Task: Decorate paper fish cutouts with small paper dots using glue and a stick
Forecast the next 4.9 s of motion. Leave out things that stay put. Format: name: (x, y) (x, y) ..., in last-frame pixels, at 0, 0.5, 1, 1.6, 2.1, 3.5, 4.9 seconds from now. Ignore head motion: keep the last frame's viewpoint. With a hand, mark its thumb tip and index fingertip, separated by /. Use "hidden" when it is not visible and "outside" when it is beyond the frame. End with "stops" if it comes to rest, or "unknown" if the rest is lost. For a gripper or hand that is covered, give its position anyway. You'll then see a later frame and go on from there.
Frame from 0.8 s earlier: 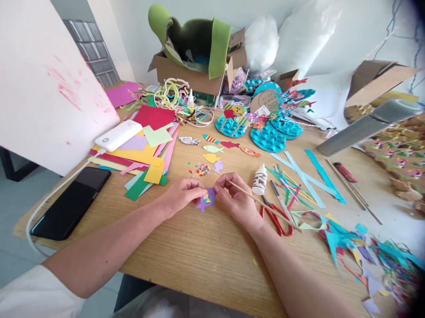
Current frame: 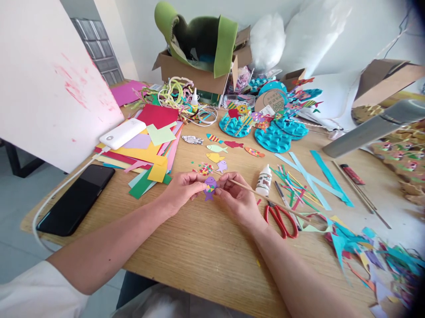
purple paper fish with colored dots: (210, 188) (207, 191) (206, 180) (212, 183) (212, 184) (211, 186) (209, 188)
thin wooden stick: (265, 198) (260, 199) (270, 214) (240, 175) (241, 175) (238, 177) (228, 182)
left hand: (210, 185)/(210, 189) (209, 186)/(207, 193) (202, 176)/(203, 182) (206, 184)/(211, 186) (208, 186)/(212, 189) stops
right hand: (215, 189)/(222, 182) (212, 191)/(218, 185) (244, 178)/(232, 187) (212, 188)/(210, 191) (214, 185)/(211, 189) (215, 189)/(213, 193) (213, 190)/(211, 195)

